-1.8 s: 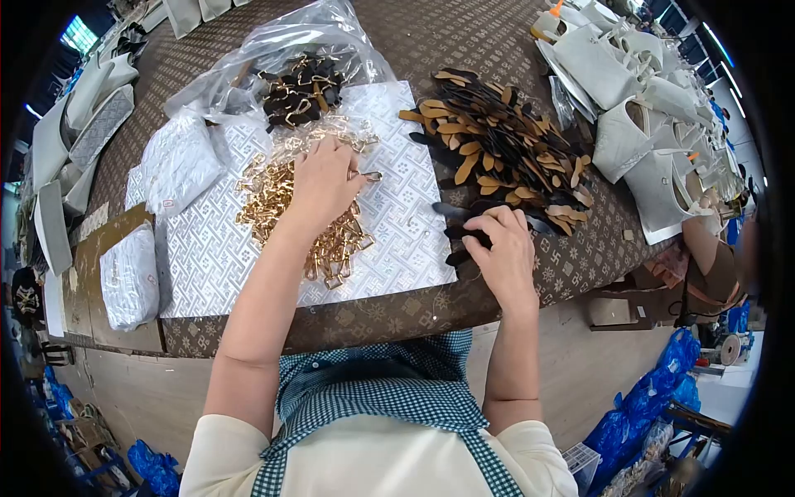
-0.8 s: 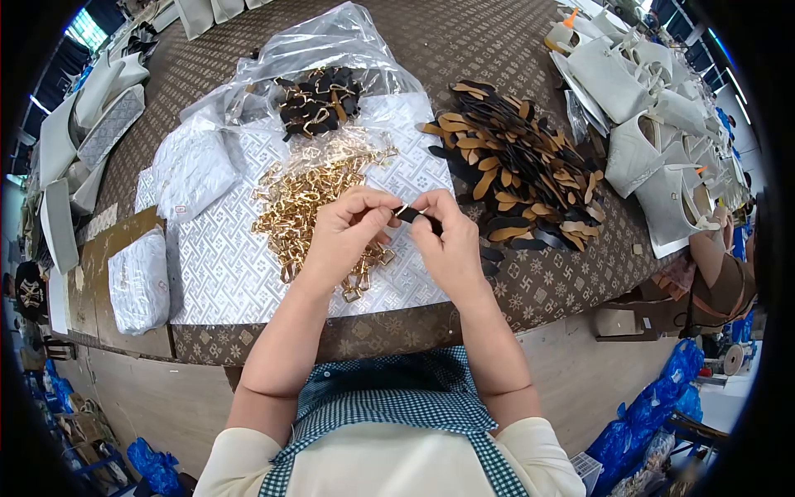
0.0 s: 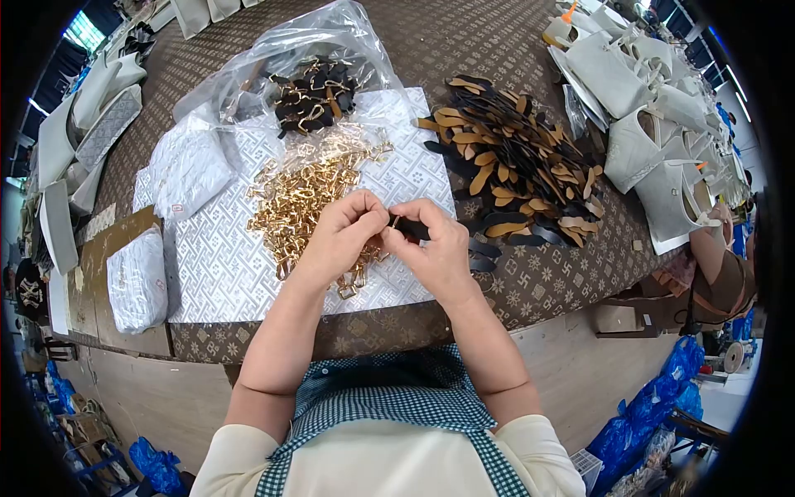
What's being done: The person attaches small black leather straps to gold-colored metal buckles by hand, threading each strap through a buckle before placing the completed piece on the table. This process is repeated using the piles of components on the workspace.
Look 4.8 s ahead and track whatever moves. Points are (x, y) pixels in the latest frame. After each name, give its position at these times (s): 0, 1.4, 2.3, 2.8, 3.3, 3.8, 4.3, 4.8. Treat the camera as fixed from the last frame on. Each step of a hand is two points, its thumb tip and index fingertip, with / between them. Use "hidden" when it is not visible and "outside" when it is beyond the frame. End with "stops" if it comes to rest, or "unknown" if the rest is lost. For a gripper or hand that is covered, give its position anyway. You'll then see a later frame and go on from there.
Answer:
black leather strap: hidden (405, 200) (416, 227) (413, 229) (408, 220) hidden hidden hidden
black leather strap: (483, 250) (483, 250) (483, 250) (483, 250) (483, 250) (481, 248) (479, 246) (433, 228)
gold metal buckle: hidden hidden hidden hidden hidden hidden (385, 242) (409, 221)
left hand: (382, 212)/(381, 221) (375, 223)/(361, 214) (388, 218)/(387, 219) (385, 210)/(385, 220) (381, 203)/(386, 213) (299, 138)/(308, 127) (372, 243)/(371, 232) (399, 229)/(402, 211)
right hand: (394, 228)/(399, 210) (413, 209)/(420, 203) (397, 229)/(397, 209) (395, 234)/(402, 215) (397, 231)/(405, 211) (447, 223)/(454, 195) (482, 251)/(485, 241) (440, 227)/(439, 219)

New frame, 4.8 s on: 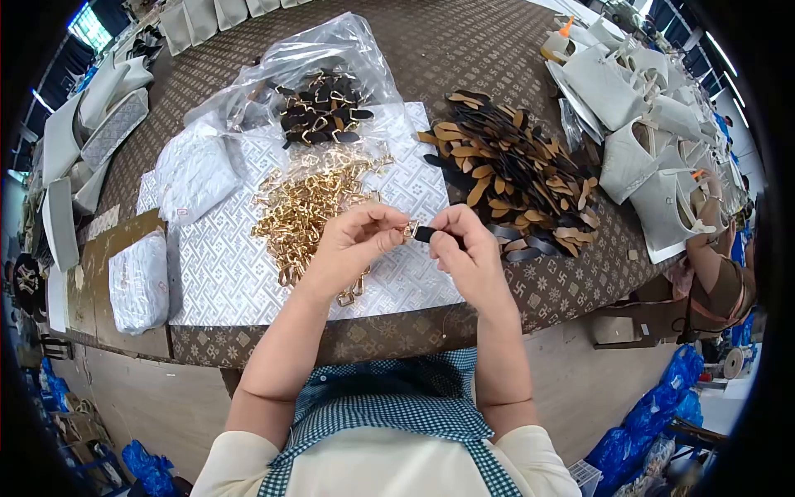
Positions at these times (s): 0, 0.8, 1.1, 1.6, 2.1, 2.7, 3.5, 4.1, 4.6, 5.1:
black leather strap: (431, 236) (424, 248) (427, 247) (428, 247) (310, 126) hidden hidden hidden hidden hidden
gold metal buckle: (409, 230) (403, 246) (410, 243) (418, 246) hidden hidden hidden hidden hidden hidden
black leather strap: (476, 275) (476, 275) (476, 275) (476, 275) (476, 275) (475, 267) (427, 228) (424, 249) (423, 248) (411, 239)
gold metal buckle: hidden hidden hidden hidden hidden hidden (407, 220) (407, 241) stops
left hand: (399, 238)/(402, 221) (402, 237)/(398, 242) (398, 231)/(398, 241) (401, 228)/(403, 238) (288, 127)/(300, 125) (359, 283)/(353, 264) (395, 236)/(403, 210) (401, 244)/(396, 241) (398, 233)/(396, 237) (389, 225)/(386, 226)
right hand: (438, 236)/(437, 229) (401, 254)/(411, 235) (409, 252)/(419, 235) (419, 246)/(424, 241) (500, 251)/(503, 235) (476, 272)/(483, 263) (432, 228)/(426, 224) (408, 252)/(407, 230) (401, 252)/(409, 232) (407, 251)/(411, 218)

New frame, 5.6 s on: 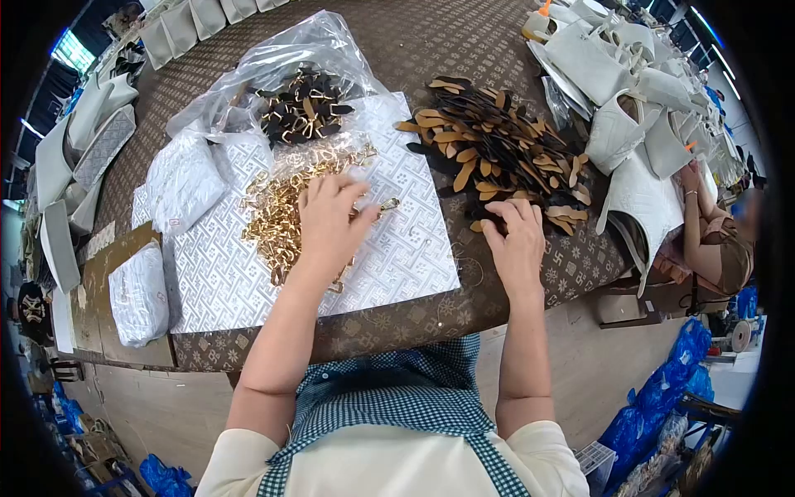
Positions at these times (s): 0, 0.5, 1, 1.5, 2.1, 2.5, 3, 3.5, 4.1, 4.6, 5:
black leather strap: (494, 219) (419, 202) (399, 217) (396, 226) (376, 201) hidden hidden hidden hidden hidden hidden
gold metal buckle: (388, 205) (384, 204) (381, 213) (387, 223) (372, 201) hidden hidden hidden hidden hidden hidden
black leather strap: hidden hidden hidden hidden hidden hidden (518, 236) (392, 217) (403, 230) (399, 242) (394, 229)
gold metal buckle: hidden hidden hidden hidden hidden (358, 187) (371, 196) (380, 209) (384, 220) (386, 234) (385, 223)
left hand: (370, 211)/(362, 190) (365, 202)/(368, 196) (369, 209)/(373, 204) (371, 219)/(368, 224) (348, 193)/(348, 201) (359, 196)/(352, 176) (372, 199)/(367, 192) (373, 210)/(375, 201) (383, 220)/(378, 219) (380, 223)/(375, 226) (371, 209)/(367, 216)
right hand: (492, 223)/(495, 210) (419, 202)/(424, 195) (391, 218)/(394, 203) (382, 232)/(386, 213) (387, 230)/(404, 178) (514, 232)/(515, 216) (509, 235)/(515, 232) (398, 220)/(396, 206) (393, 232)/(389, 212) (379, 244)/(394, 228) (379, 237)/(395, 206)

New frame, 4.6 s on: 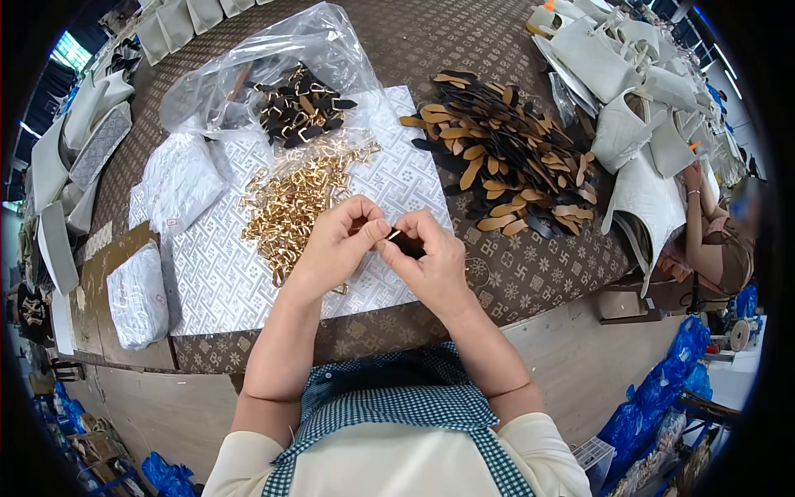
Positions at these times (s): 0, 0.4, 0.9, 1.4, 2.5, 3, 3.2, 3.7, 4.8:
black leather strap: hidden hidden hidden (463, 193) (415, 220) (408, 225) (409, 239) (408, 241) hidden
gold metal buckle: hidden hidden hidden hidden (378, 210) (394, 220) (389, 230) (393, 234) hidden
left hand: (386, 224)/(381, 226) (377, 209)/(372, 216) (349, 195)/(342, 175) (360, 211)/(360, 194) (377, 211)/(377, 205) (389, 224)/(385, 216) (385, 230)/(381, 225) (384, 219)/(383, 225) (312, 171)/(285, 145)
right hand: (385, 245)/(401, 229) (386, 238)/(402, 206) (470, 194)/(460, 177) (468, 198)/(462, 183) (421, 219)/(423, 213) (402, 225)/(397, 208) (390, 243)/(389, 221) (383, 242)/(400, 225) (467, 185)/(486, 148)

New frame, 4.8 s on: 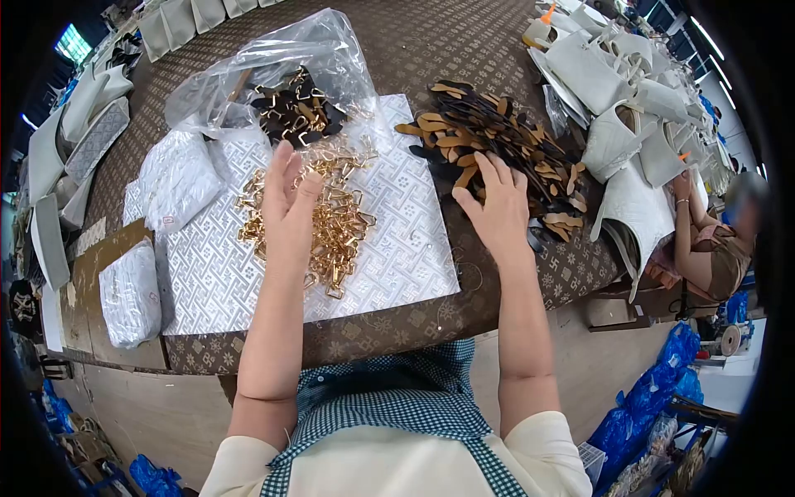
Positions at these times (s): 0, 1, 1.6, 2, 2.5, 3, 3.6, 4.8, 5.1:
black leather strap: hidden (473, 211) (401, 220) (406, 237) (406, 242) (376, 197) hidden hidden hidden
gold metal buckle: hidden (366, 220) (379, 215) (385, 230) (391, 236) (375, 199) hidden hidden hidden
black leather strap: hidden hidden hidden hidden hidden hidden (446, 208) (400, 238) (400, 239)
gold metal buckle: hidden hidden hidden hidden hidden hidden (369, 213) (381, 232) (388, 234)
left hand: (314, 173)/(287, 147) (362, 203)/(363, 206) (372, 208)/(380, 205) (383, 227)/(381, 228) (381, 227)/(380, 236) (343, 187)/(345, 192) (358, 222)/(353, 209) (379, 223)/(377, 231) (374, 221)/(373, 230)
right hand: (462, 191)/(481, 156) (475, 216)/(476, 201) (400, 222)/(406, 220) (393, 239)/(395, 234) (384, 247)/(398, 231) (407, 226)/(420, 181) (455, 211)/(448, 197) (378, 242)/(388, 222) (384, 242)/(393, 227)

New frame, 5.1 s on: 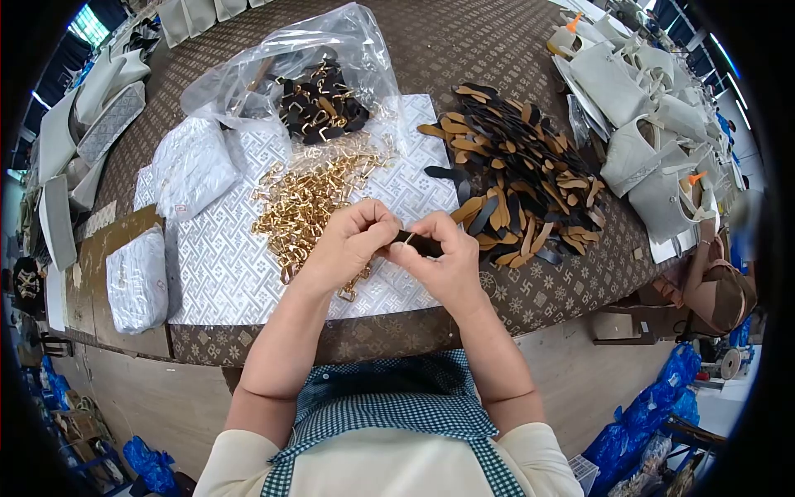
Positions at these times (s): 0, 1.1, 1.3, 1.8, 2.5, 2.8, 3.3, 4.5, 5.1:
black leather strap: (466, 210) (441, 213) (411, 222) (399, 229) (424, 232) (425, 242) (412, 231) hidden hidden
gold metal buckle: hidden (371, 203) (366, 199) (380, 220) (407, 222) (406, 234) (411, 230) hidden hidden
gold metal buckle: hidden hidden hidden hidden hidden hidden hidden (370, 216) (414, 215)
left hand: (394, 224)/(392, 233) (376, 202)/(366, 203) (362, 189)/(362, 181) (368, 197)/(373, 189) (403, 227)/(402, 221) (402, 229)/(396, 235) (386, 216)/(384, 222) (379, 215)/(373, 204) (404, 222)/(404, 212)
right hand: (403, 246)/(412, 231) (443, 219)/(439, 210) (414, 224)/(411, 215) (397, 232)/(397, 224) (417, 235)/(413, 212) (395, 247)/(411, 224) (402, 242)/(413, 215) (427, 208)/(424, 206) (424, 220)/(424, 213)

